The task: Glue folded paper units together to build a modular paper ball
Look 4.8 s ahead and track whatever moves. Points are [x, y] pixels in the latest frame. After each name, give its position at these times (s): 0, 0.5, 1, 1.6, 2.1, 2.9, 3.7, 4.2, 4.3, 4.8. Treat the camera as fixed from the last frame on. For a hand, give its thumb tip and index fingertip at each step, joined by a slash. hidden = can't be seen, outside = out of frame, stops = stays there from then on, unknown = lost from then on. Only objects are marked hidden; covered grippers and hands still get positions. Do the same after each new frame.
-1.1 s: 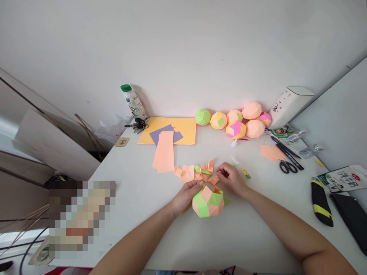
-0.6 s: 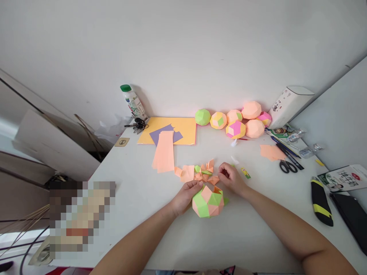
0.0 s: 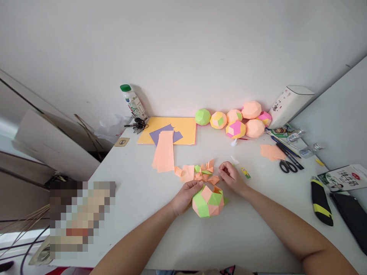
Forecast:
green and peach unfinished paper ball: [208, 201] [208, 201] [208, 201] [208, 201] [208, 201] [208, 201] [208, 202] [209, 197] [209, 205] [210, 209]
small folded peach paper unit: [214, 180] [214, 180] [214, 180] [214, 180] [214, 180] [214, 180] [214, 180] [214, 180] [214, 180] [232, 176]
left hand: [204, 181]/[206, 190] [204, 181]/[206, 191] [204, 182]/[205, 191] [204, 181]/[206, 191] [203, 181]/[206, 190] [204, 181]/[205, 190] [204, 182]/[204, 192] [202, 190]/[204, 195] [203, 190]/[203, 196] [207, 191]/[205, 198]
right hand: [220, 170]/[222, 172] [220, 171]/[223, 172] [221, 174]/[222, 173] [221, 174]/[221, 173] [221, 174]/[219, 173] [220, 174]/[217, 175] [220, 173]/[216, 174] [228, 169]/[225, 170] [237, 165]/[236, 164] [240, 168]/[241, 165]

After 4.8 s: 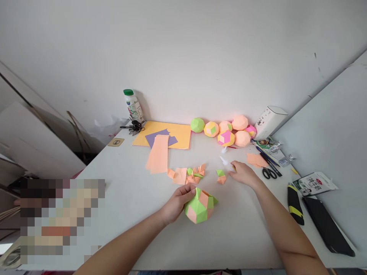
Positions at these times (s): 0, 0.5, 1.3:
glue bottle with yellow-green label: [231, 167] [229, 165] [219, 184]
small folded peach paper unit: [221, 180] [224, 192] [224, 192]
right hand: [229, 172]/[230, 169] [229, 173]/[227, 162] [223, 197]/[221, 183]

